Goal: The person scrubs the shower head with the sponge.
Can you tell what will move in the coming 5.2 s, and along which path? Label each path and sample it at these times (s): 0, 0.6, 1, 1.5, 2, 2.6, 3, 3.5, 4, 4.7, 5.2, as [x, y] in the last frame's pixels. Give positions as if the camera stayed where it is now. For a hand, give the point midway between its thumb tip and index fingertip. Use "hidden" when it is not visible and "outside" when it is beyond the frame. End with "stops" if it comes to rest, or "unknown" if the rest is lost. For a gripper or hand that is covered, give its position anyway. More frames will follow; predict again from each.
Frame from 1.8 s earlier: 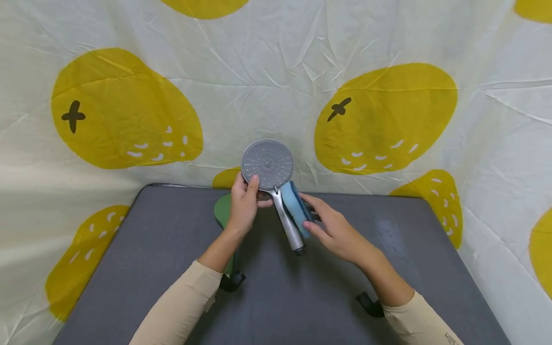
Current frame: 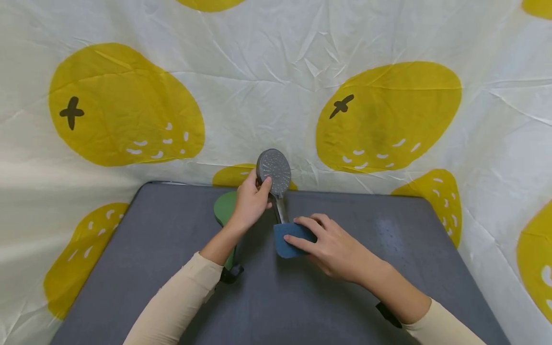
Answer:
silver shower head: [277, 189] [278, 192] [271, 185] [270, 184] [271, 186] [269, 191] [271, 187] [261, 185] [259, 184] [274, 190] [278, 195]
blue sponge: [292, 240] [290, 222] [307, 245] [288, 250] [304, 238] [313, 230] [315, 225] [316, 227] [316, 226] [316, 222] [317, 212]
left hand: [276, 173] [274, 173] [262, 169] [262, 169] [260, 172] [261, 174] [256, 176] [262, 172] [266, 180] [271, 181] [276, 186]
right hand: [301, 250] [298, 233] [315, 253] [297, 258] [313, 245] [323, 236] [325, 233] [327, 235] [326, 234] [326, 231] [328, 221]

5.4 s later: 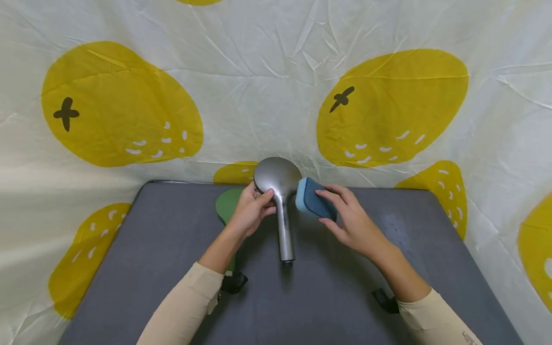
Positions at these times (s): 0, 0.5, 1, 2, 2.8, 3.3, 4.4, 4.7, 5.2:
silver shower head: [280, 193] [275, 186] [274, 189] [268, 181] [269, 180] [270, 179] [263, 177] [262, 174] [263, 179]
blue sponge: [315, 198] [297, 189] [290, 231] [288, 202] [292, 225] [292, 197] [281, 219] [281, 198] [282, 250]
left hand: [277, 184] [278, 185] [268, 182] [267, 182] [262, 172] [263, 170] [256, 170] [259, 173] [255, 170]
right hand: [325, 207] [305, 196] [301, 241] [297, 211] [300, 234] [301, 206] [289, 229] [287, 209] [295, 258]

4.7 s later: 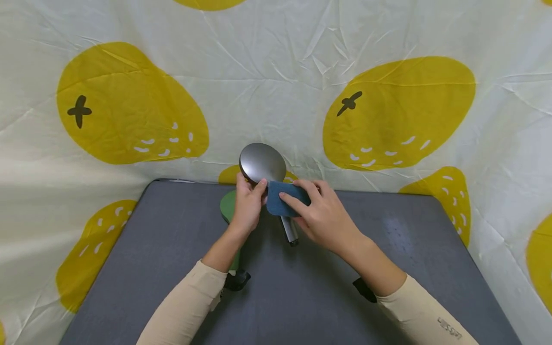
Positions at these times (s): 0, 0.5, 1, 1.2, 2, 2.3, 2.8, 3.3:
silver shower head: [267, 174] [268, 179] [265, 181] [265, 181] [264, 182] [271, 187] [286, 208] [297, 221]
blue sponge: [285, 198] [285, 250] [307, 239] [296, 244] [308, 241] [324, 232] [339, 225] [341, 225]
left hand: [265, 173] [260, 170] [257, 172] [257, 172] [257, 175] [264, 180] [284, 201] [295, 212]
right hand: [292, 209] [298, 258] [319, 246] [306, 253] [321, 246] [335, 239] [348, 232] [350, 233]

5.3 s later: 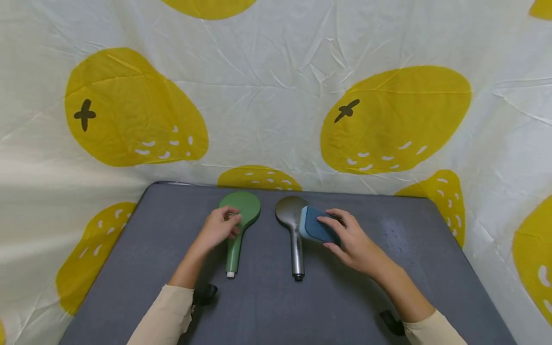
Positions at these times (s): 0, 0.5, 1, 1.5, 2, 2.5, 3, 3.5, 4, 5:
green shower head: [241, 218] [241, 218] [238, 222] [238, 220] [239, 214] [247, 207] [261, 197] [279, 180] [285, 206] [290, 203]
blue sponge: [317, 225] [314, 227] [319, 230] [315, 227] [313, 220] [301, 213] [291, 205] [285, 203] [286, 188] [298, 168]
left hand: [245, 215] [239, 236] [240, 238] [245, 232] [246, 226] [253, 221] [269, 217] [286, 212] [294, 214] [294, 218]
right hand: [326, 232] [324, 236] [328, 238] [325, 235] [322, 229] [310, 222] [300, 215] [291, 217] [292, 200] [302, 178]

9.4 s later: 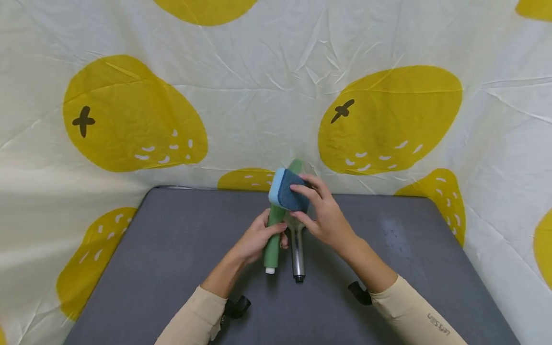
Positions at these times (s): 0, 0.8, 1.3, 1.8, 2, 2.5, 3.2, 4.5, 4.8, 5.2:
green shower head: [278, 213] [294, 216] [292, 213] [287, 220] [289, 212] [289, 209] [283, 183] [281, 200] [283, 200] [278, 197]
blue sponge: [289, 191] [304, 170] [299, 169] [285, 201] [291, 192] [306, 159] [280, 202] [304, 188] [314, 170] [302, 191]
left hand: [293, 221] [298, 231] [298, 231] [293, 225] [294, 222] [294, 226] [286, 217] stops
right hand: [298, 202] [310, 179] [305, 179] [293, 211] [297, 202] [311, 170] [285, 213] [308, 199] [319, 181] [310, 201]

